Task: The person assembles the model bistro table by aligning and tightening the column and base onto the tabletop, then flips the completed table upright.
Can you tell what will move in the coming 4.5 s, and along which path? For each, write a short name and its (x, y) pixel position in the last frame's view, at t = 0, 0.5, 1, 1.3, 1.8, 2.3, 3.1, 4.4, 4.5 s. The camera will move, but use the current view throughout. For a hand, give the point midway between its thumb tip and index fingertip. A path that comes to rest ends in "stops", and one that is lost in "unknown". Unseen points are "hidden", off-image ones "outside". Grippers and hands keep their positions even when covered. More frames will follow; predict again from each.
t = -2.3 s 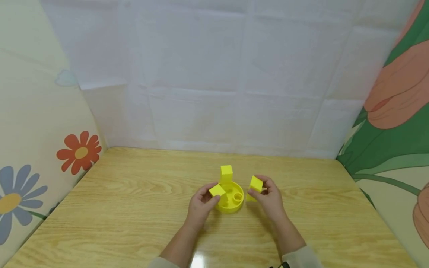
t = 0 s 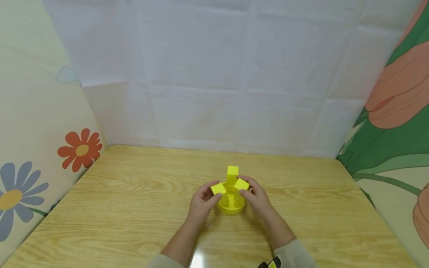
right hand: (225, 182) (227, 181) (231, 181) (233, 183) (233, 181) (236, 185) (235, 189) (232, 191) (230, 191)

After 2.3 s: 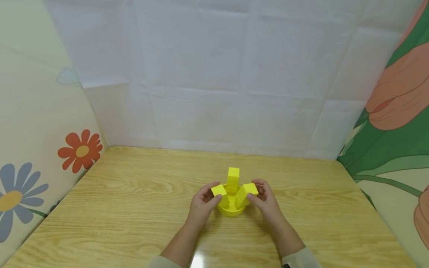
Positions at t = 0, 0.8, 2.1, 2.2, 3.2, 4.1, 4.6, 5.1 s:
right hand: (236, 186) (235, 190) (232, 192) (230, 193) (227, 187) (225, 186) stops

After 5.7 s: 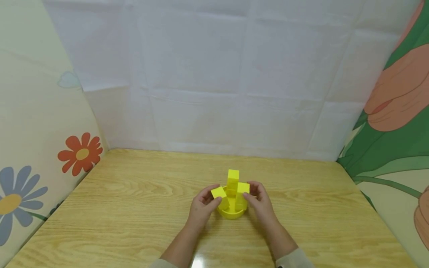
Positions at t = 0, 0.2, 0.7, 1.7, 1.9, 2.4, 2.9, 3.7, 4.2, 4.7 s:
right hand: (231, 186) (233, 187) (232, 188) (233, 194) (232, 193) (233, 192) (231, 193) (228, 195) (229, 195) (234, 193)

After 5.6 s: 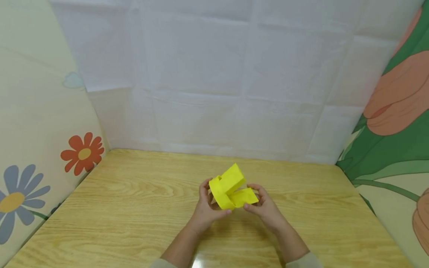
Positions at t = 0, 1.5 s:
yellow round tabletop with two legs: (223, 193) (235, 190)
yellow square table leg: (245, 197) (245, 207)
left hand: (209, 192) (215, 184)

